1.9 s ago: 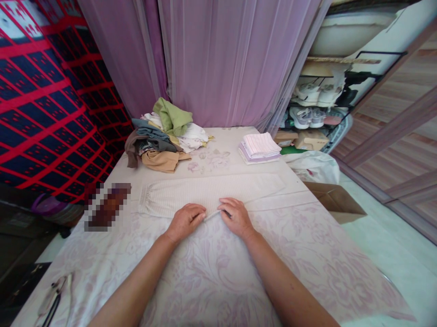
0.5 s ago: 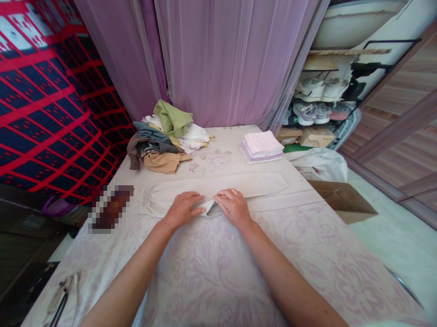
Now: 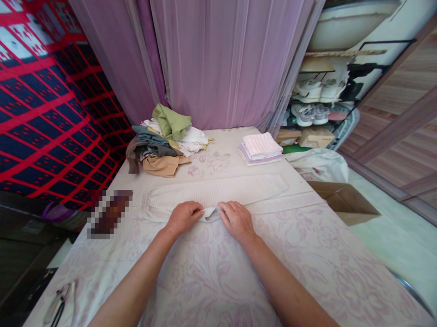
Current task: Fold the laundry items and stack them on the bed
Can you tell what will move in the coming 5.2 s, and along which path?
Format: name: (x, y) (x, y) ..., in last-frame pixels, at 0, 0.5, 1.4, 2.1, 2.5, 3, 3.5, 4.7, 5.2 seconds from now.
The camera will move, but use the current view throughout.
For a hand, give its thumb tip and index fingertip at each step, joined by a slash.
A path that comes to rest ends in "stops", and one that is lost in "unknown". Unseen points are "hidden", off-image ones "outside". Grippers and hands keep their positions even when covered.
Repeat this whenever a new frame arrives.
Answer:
left hand: (203, 212)/(203, 215) (202, 211)/(204, 210) (202, 213)/(205, 205) (203, 208)/(205, 202) (203, 210)/(207, 203) (204, 207)/(203, 208) (203, 200)/(202, 203) (201, 198)/(201, 202) (203, 203)/(203, 203)
right hand: (220, 209)/(217, 207) (204, 220)/(203, 216) (206, 207)/(205, 208) (207, 201)/(204, 205) (208, 201)/(204, 206) (206, 208)/(204, 207) (209, 211)/(210, 211) (210, 212)/(204, 208) (209, 212)/(204, 208)

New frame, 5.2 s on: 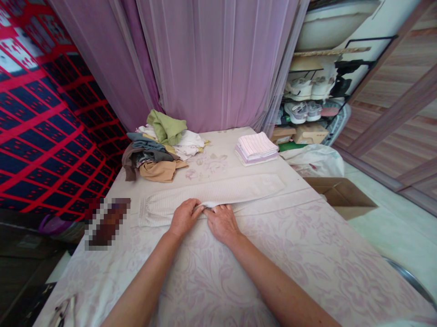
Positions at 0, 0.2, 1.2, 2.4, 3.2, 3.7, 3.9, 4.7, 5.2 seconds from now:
left hand: (202, 207)/(202, 207) (199, 211)/(200, 208) (200, 211)/(205, 206) (216, 217)/(217, 209) (214, 216)/(215, 208) (203, 219)/(207, 214) (202, 219)/(207, 214) (215, 217)/(216, 210) (218, 216)/(221, 211)
right hand: (209, 216)/(203, 212) (209, 217)/(203, 211) (213, 220)/(209, 212) (230, 221)/(223, 219) (221, 213)/(219, 210) (228, 213)/(220, 213) (230, 216)/(221, 213) (230, 219)/(224, 217) (234, 213)/(229, 210)

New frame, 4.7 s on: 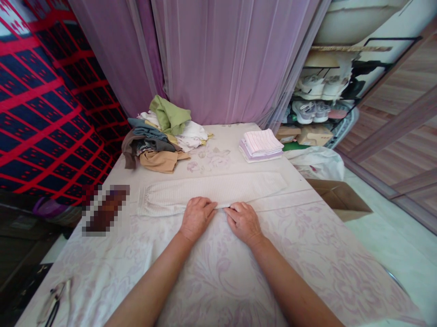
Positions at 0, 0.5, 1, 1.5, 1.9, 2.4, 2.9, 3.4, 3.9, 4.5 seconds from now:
left hand: (215, 212)/(216, 205) (218, 210)/(221, 206) (220, 210)/(220, 203) (216, 209)/(221, 204) (214, 215)/(222, 205) (188, 211)/(192, 204) (169, 211)/(171, 207) (165, 205)/(166, 201) (143, 214)/(139, 213) (142, 204)/(139, 208)
right hand: (229, 214)/(224, 212) (234, 209)/(230, 205) (225, 205)/(224, 205) (230, 208)/(226, 208) (229, 211)/(224, 206) (224, 211)/(220, 209) (224, 208)/(220, 207) stops

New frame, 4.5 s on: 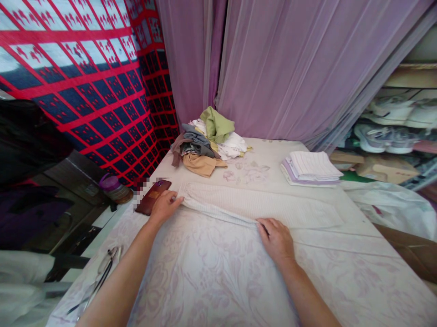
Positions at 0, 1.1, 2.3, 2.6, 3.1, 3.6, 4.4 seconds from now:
left hand: (182, 198)/(178, 200) (183, 199)/(186, 189) (188, 203)/(194, 197) (201, 209)/(206, 203) (194, 209)/(206, 204) (235, 236)/(236, 212) (201, 200)/(201, 199)

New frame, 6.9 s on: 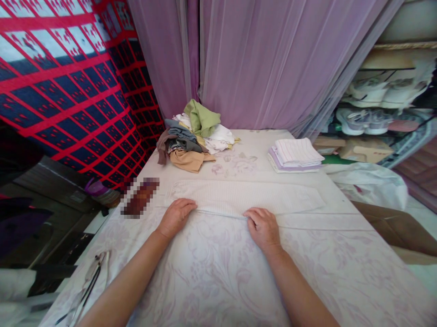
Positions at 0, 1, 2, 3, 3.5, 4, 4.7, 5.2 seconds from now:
left hand: (188, 209)/(198, 208) (219, 223)/(220, 206) (180, 207)/(184, 207) (217, 210)/(218, 198) (214, 208)/(216, 196) (243, 227)/(246, 210) (241, 218)/(243, 205) (241, 213)/(242, 202)
right hand: (253, 219)/(244, 216) (232, 212)/(230, 199) (232, 214)/(230, 201) (222, 216)/(220, 202) (239, 219)/(237, 203) (268, 212)/(267, 199) (283, 211)/(274, 204) (264, 215)/(258, 212)

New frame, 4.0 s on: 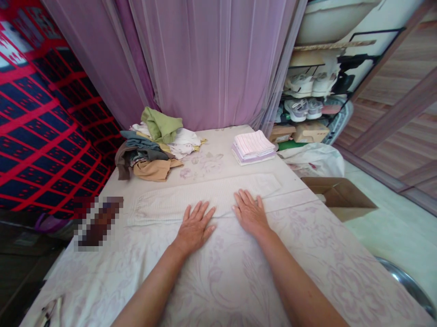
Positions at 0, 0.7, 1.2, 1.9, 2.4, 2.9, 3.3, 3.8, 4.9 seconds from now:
left hand: (214, 226)/(216, 209) (211, 218)/(213, 205) (211, 213)/(211, 202) (212, 213)/(212, 201) (212, 212)/(215, 205) (207, 215)/(212, 206) (200, 221)/(214, 209) (210, 225)/(216, 212) (210, 226)/(217, 214)
right hand: (236, 206)/(235, 194) (246, 202)/(239, 198) (231, 210)/(226, 208) (221, 211)/(220, 213) (223, 210)/(221, 207) (223, 209)/(219, 211) (228, 212)/(219, 212) (224, 215)/(216, 210) (220, 206)/(219, 209)

